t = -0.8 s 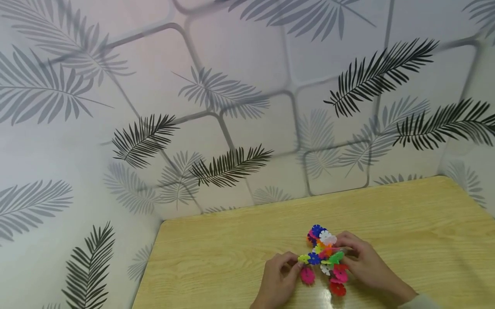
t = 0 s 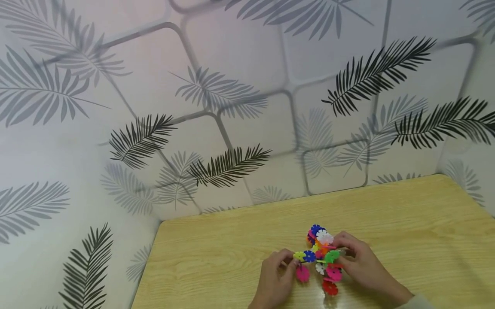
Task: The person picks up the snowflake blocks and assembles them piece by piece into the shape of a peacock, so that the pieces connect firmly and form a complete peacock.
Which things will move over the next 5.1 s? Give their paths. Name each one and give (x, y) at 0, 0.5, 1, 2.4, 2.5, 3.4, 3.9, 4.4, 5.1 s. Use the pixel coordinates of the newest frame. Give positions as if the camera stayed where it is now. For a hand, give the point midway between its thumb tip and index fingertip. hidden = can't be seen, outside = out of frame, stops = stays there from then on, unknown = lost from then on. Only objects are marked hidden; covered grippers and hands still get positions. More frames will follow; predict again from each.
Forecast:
left hand: (296, 252) (296, 252) (295, 251) (299, 251) (298, 251) (294, 254) (301, 265) (311, 274) (318, 279)
right hand: (325, 245) (322, 243) (324, 243) (321, 247) (320, 247) (316, 247) (315, 238) (313, 228) (311, 230)

